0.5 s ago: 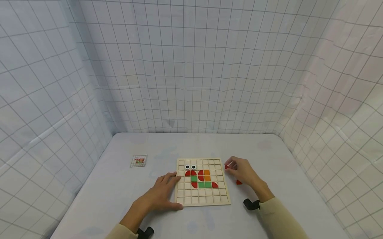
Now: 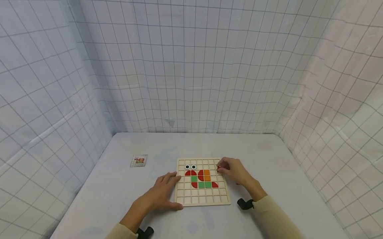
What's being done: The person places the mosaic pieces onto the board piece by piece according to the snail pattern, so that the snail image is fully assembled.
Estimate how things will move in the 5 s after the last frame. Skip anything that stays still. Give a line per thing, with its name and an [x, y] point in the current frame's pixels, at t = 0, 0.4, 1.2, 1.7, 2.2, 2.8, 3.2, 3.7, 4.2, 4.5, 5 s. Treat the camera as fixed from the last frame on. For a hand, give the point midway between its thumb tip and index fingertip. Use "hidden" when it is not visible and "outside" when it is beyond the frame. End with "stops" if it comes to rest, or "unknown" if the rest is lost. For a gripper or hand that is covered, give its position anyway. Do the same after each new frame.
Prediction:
red quarter-circle mosaic piece: [218, 167] [213, 172] stops
right hand: [212, 169] [207, 170] [206, 171] [206, 172] [208, 173] [218, 172] [226, 178] [232, 183] [230, 181] stops

